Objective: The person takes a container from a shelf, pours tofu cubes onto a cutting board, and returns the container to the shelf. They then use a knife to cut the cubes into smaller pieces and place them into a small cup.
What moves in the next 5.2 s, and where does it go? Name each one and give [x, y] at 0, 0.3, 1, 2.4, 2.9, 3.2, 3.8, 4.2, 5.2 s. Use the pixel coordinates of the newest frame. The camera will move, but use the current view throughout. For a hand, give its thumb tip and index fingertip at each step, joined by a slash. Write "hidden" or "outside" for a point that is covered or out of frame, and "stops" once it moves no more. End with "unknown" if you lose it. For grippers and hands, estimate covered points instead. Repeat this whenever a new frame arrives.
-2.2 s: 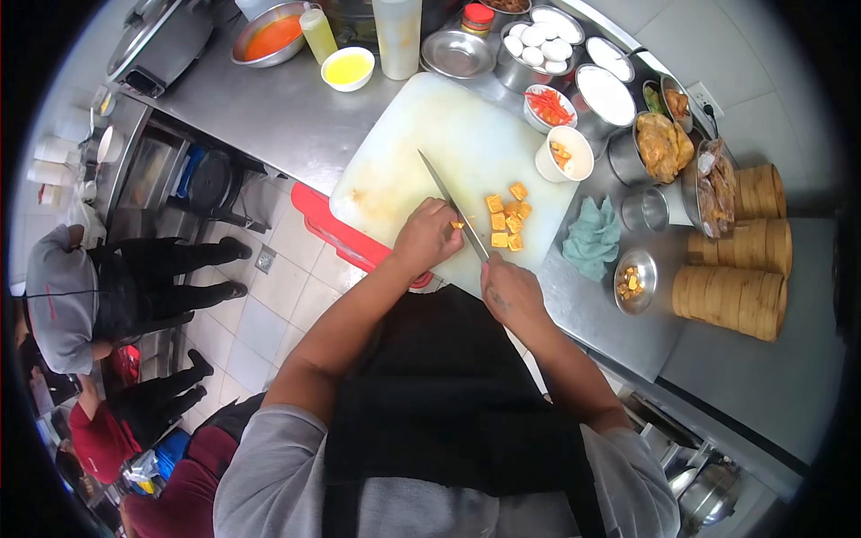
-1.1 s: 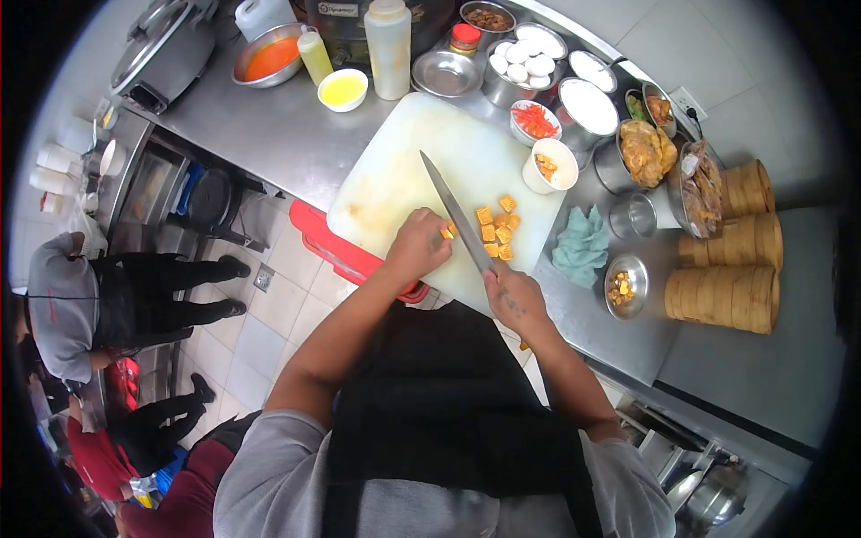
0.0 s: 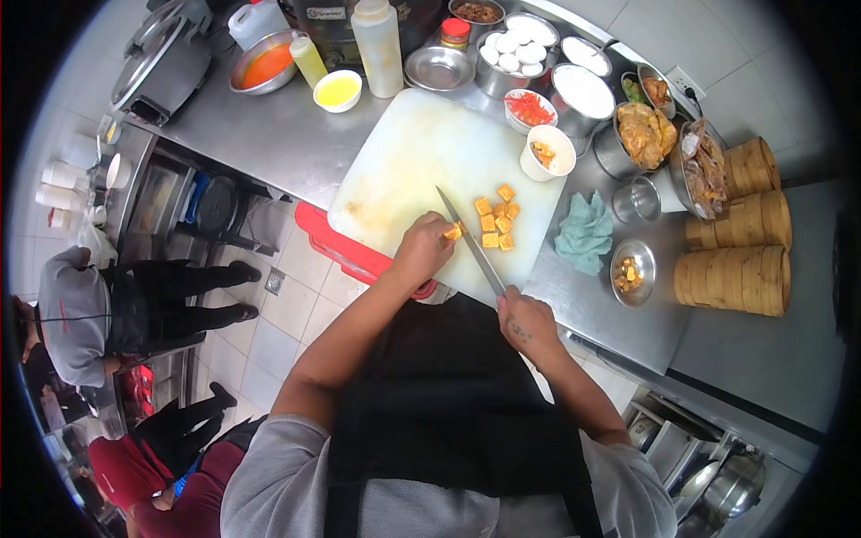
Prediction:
large kitchen knife with yellow handle: [492, 277] [484, 266] [477, 260] [502, 247] [563, 263] [583, 265] [566, 251] [494, 258] [466, 249]
fried tofu cube: [483, 206] [483, 206] [483, 206] [483, 206] [483, 206] [483, 206] [481, 205] [441, 230] [442, 232]
left hand: [450, 236]/[451, 226] [451, 238]/[449, 231] [449, 239]/[449, 233] [455, 233]/[453, 218] [468, 208]/[461, 204] [559, 150]/[550, 136] [469, 210]/[479, 200] [432, 235]/[440, 225] [438, 234]/[438, 223]
right hand: [501, 297]/[511, 302] [498, 289]/[507, 295] [490, 283]/[500, 288] [510, 270]/[519, 276] [566, 290]/[572, 299] [583, 294]/[585, 303] [567, 284]/[571, 292] [504, 284]/[514, 290] [483, 272]/[493, 276]

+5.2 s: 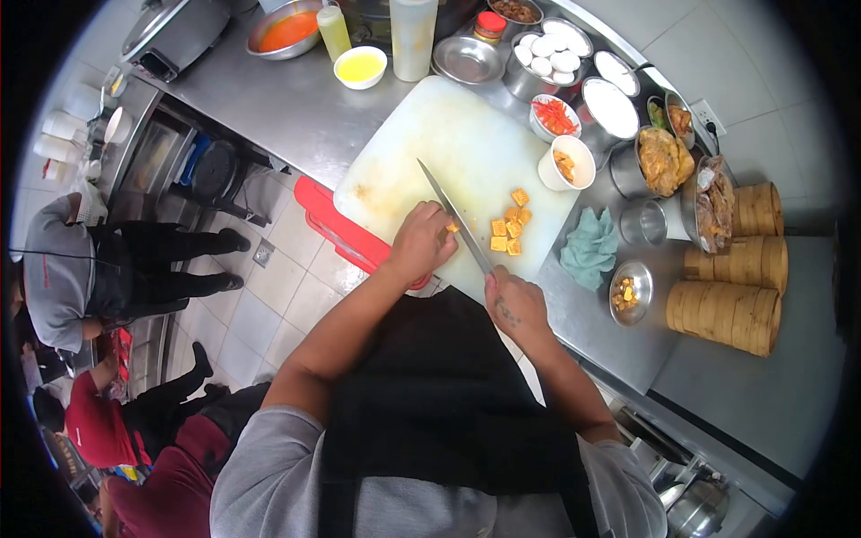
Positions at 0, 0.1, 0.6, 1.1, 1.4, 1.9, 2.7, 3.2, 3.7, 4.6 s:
large kitchen knife with yellow handle: [475, 250] [474, 250] [472, 249] [456, 221] [467, 242] [469, 244] [511, 271] [497, 283] [498, 274] [481, 263]
right hand: [490, 276]/[498, 281] [490, 276]/[499, 281] [489, 274]/[498, 280] [466, 240]/[475, 245] [477, 263]/[488, 266] [479, 265]/[488, 267] [521, 293]/[529, 299] [508, 305]/[516, 308] [510, 302]/[518, 307] [499, 286]/[509, 291]

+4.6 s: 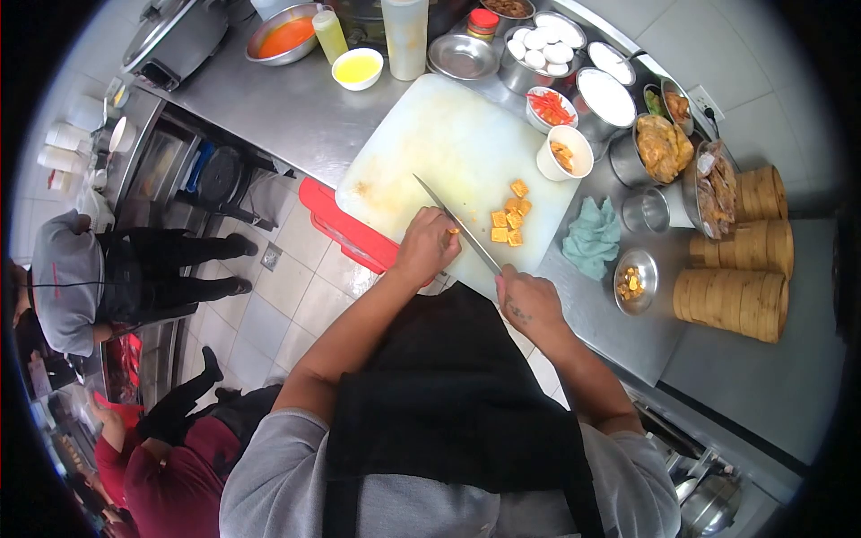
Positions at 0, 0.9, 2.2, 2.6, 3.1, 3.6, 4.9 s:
large kitchen knife with yellow handle: [482, 254] [476, 246] [566, 264] [575, 268] [602, 277] [597, 269] [492, 261]
fried tofu cube: [499, 234] [499, 234] [499, 234] [499, 234] [499, 234] [499, 234] [445, 228]
left hand: [454, 233]/[452, 224] [453, 230]/[450, 221] [486, 235]/[484, 216] [477, 203]/[466, 196] [595, 134]/[580, 125] [509, 236]/[507, 214] [441, 235]/[440, 221]
right hand: [501, 276]/[511, 281] [494, 268]/[504, 273] [571, 295]/[574, 305] [576, 298]/[578, 305] [595, 308]/[592, 316] [594, 300]/[591, 310] [507, 284]/[515, 289]

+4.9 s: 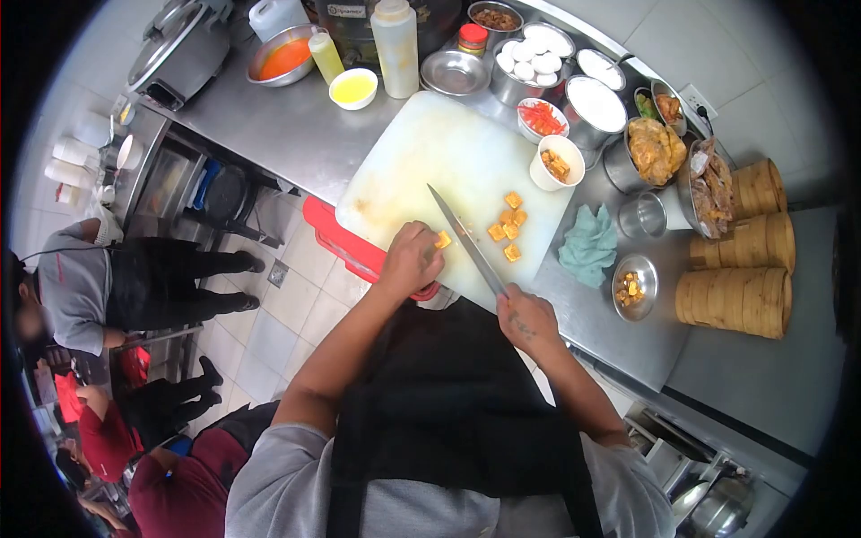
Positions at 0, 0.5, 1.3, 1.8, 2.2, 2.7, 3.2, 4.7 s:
large kitchen knife with yellow handle: [487, 272] [470, 269] [455, 252] [458, 254] [475, 240] [498, 269] [486, 275] [474, 263]
right hand: [502, 294]/[510, 298] [488, 293]/[497, 297] [476, 277]/[482, 279] [476, 278]/[486, 280] [485, 261]/[495, 266] [507, 290]/[516, 295] [500, 297]/[508, 301] [489, 285]/[499, 290]

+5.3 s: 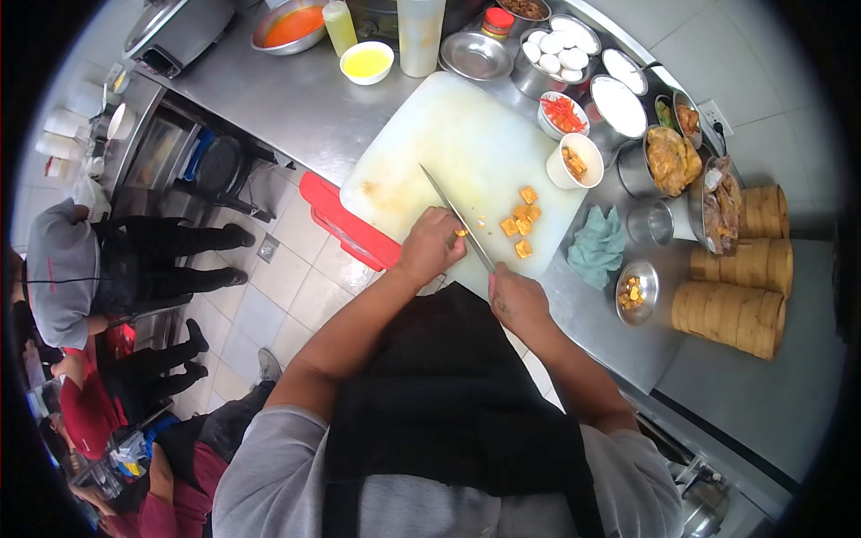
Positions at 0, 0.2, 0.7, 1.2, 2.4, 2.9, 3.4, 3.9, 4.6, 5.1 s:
large kitchen knife with yellow handle: [479, 250] [493, 270] [517, 256] [570, 262] [593, 276] [529, 277] [515, 269] [497, 260] [484, 254] [468, 229]
fried tofu cube: [510, 226] [510, 226] [510, 226] [510, 226] [510, 233] [420, 186] [461, 230] [461, 221] [459, 230] [458, 228]
left hand: [461, 236]/[461, 226] [459, 234]/[459, 223] [477, 238]/[474, 217] [479, 231]/[479, 218] [516, 239]/[523, 211] [426, 196]/[429, 173] [461, 231]/[460, 216] stops
right hand: [492, 275]/[500, 276] [509, 294]/[516, 298] [526, 284]/[533, 288] [573, 298]/[575, 304] [592, 306]/[592, 312] [541, 304]/[547, 310] [527, 293]/[534, 299] [513, 290]/[520, 294] [496, 280]/[505, 288] [479, 252]/[487, 255]

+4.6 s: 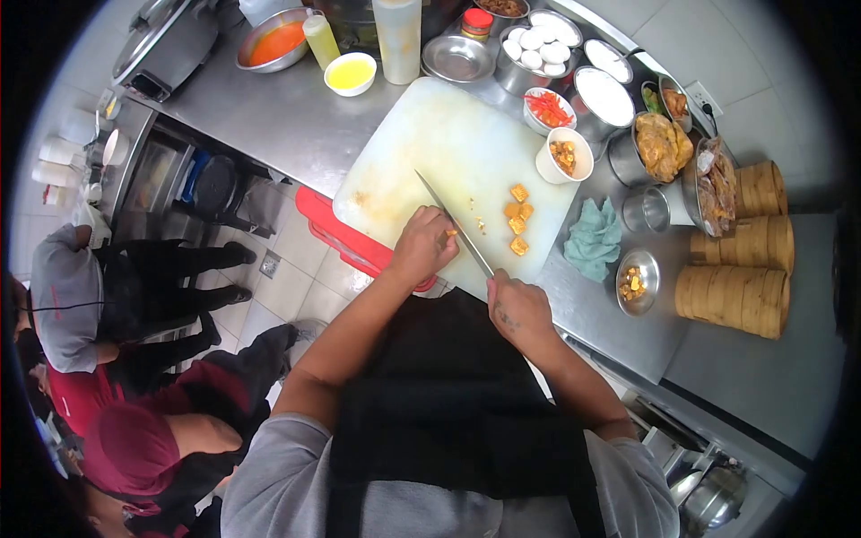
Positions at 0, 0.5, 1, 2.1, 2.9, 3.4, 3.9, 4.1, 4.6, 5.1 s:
large kitchen knife with yellow handle: [478, 256] [461, 232] [475, 234] [488, 264] [482, 257] [488, 262] [579, 266] [602, 280] [600, 279] [547, 252]
fried tofu cube: [452, 233] [451, 231] [451, 230] [462, 238] [461, 237] [460, 234] [470, 221] [527, 174] hidden hidden
fried tofu cube: [513, 210] [513, 210] [513, 210] [513, 210] [513, 210] [513, 210] [513, 210] [513, 210] [521, 201] [435, 190]
left hand: [451, 234]/[451, 225] [450, 235]/[449, 225] [448, 233]/[448, 220] [460, 242]/[460, 229] [461, 240]/[459, 230] [460, 237]/[457, 226] [475, 222]/[473, 209] [539, 182]/[533, 166] [520, 208]/[534, 195] [437, 200]/[433, 187]
right hand: [491, 281]/[501, 287] [473, 253]/[481, 256] [488, 254]/[496, 259] [501, 289]/[511, 295] [497, 281]/[502, 286] [502, 286]/[511, 290] [582, 296]/[586, 305] [601, 305]/[600, 315] [599, 308]/[598, 319] [552, 280]/[558, 295]

